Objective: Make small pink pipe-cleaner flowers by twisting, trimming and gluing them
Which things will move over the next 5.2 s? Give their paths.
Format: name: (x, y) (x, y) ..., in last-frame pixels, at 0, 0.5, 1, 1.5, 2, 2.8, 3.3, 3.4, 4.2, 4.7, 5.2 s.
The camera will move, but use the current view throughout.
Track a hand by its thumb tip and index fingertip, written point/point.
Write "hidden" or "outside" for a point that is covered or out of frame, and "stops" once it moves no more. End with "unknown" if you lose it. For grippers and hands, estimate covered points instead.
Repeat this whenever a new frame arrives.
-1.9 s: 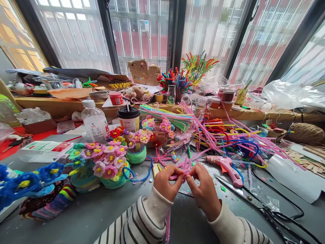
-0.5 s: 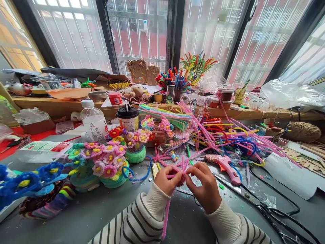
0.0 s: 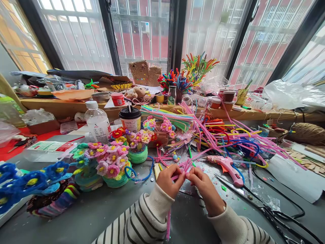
left hand: (185, 173)/(182, 179) (185, 171)/(179, 177) (183, 171)/(179, 177) (184, 172)/(183, 177) (187, 172)/(182, 178) (189, 172)/(185, 175) (187, 169)/(183, 172) stops
right hand: (188, 174)/(191, 180) (191, 177)/(185, 174) (189, 177)/(185, 174) (188, 173)/(192, 181) (189, 172)/(190, 179) (192, 171)/(186, 173) (193, 167)/(189, 171) (192, 169)/(190, 173) (193, 169)/(190, 173) (190, 175)/(187, 174) (189, 177)/(186, 175)

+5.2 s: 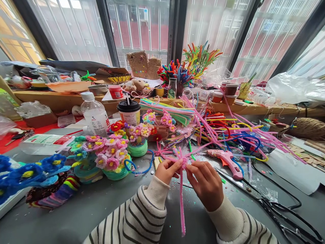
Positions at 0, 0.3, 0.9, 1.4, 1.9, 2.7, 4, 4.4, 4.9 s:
left hand: (184, 161)/(182, 165) (183, 161)/(184, 164) (184, 162)/(182, 163) (184, 162)/(180, 162) (185, 164)/(181, 164) (185, 163)/(182, 165) (188, 166)/(185, 168) (187, 164)/(183, 166) (188, 169)/(186, 161)
right hand: (189, 170)/(186, 168) (190, 171)/(186, 170) (189, 170)/(186, 168) (188, 170)/(185, 167) (188, 171)/(187, 174) (188, 167)/(189, 172) (190, 166)/(193, 171) (190, 165)/(193, 173) (194, 161)/(192, 161)

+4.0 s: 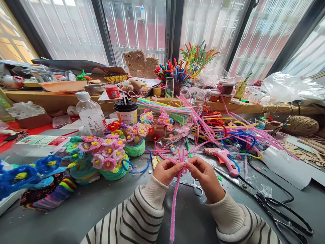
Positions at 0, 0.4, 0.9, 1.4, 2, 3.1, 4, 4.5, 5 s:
pink pipe-cleaner flower bunch: (183, 166) (182, 166) (185, 158) (181, 159) (181, 164) (186, 172) (182, 163) (185, 172) (180, 162)
left hand: (185, 164)/(182, 167) (184, 163)/(180, 165) (185, 168)/(183, 160) (180, 160)/(179, 161) (185, 165)/(181, 165) (191, 176)/(184, 176) (185, 163)/(182, 161) (190, 173)/(185, 172) (179, 159)/(176, 161)
right hand: (187, 164)/(190, 169) (187, 163)/(190, 172) (191, 160)/(189, 160) (186, 162)/(186, 159) (185, 164)/(184, 167) (187, 165)/(190, 170) (192, 161)/(191, 161) (193, 161)/(192, 165) (189, 166)/(186, 162)

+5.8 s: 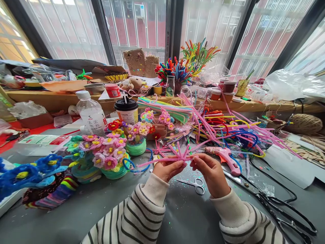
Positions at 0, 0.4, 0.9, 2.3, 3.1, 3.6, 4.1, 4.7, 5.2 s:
left hand: (185, 163)/(180, 159) (185, 163)/(182, 159) (189, 168)/(185, 165) (185, 162)/(182, 161) stops
right hand: (195, 159)/(192, 159) (195, 158)/(192, 159) (191, 161)/(192, 164) (191, 166)/(186, 163) (192, 167)/(185, 165) (191, 167)/(185, 163) (192, 170)/(184, 165) (192, 165)/(188, 158) (190, 165)/(187, 162)

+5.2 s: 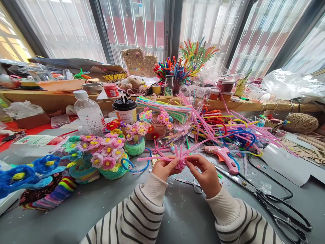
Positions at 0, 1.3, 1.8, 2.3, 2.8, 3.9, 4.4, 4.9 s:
left hand: (182, 158)/(179, 160) (184, 162)/(180, 160) (183, 161)/(178, 160) (182, 161)/(178, 160) (183, 161)/(177, 161) (182, 165)/(185, 164) (183, 162)/(180, 161) (183, 161)/(178, 160)
right hand: (188, 164)/(185, 161) (190, 162)/(187, 160) (189, 162)/(185, 160) (189, 166)/(183, 160) (187, 166)/(183, 164) (187, 164)/(187, 168) (186, 162)/(185, 166) (188, 160)/(186, 162)

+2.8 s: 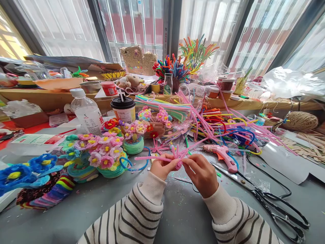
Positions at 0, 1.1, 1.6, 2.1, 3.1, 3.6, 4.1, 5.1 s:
left hand: (181, 160)/(175, 160) (180, 164)/(183, 163) (182, 161)/(179, 160) (182, 159)/(177, 159) (180, 158)/(177, 155) (180, 157)/(176, 156) (181, 159)/(177, 157) (180, 168)/(180, 160)

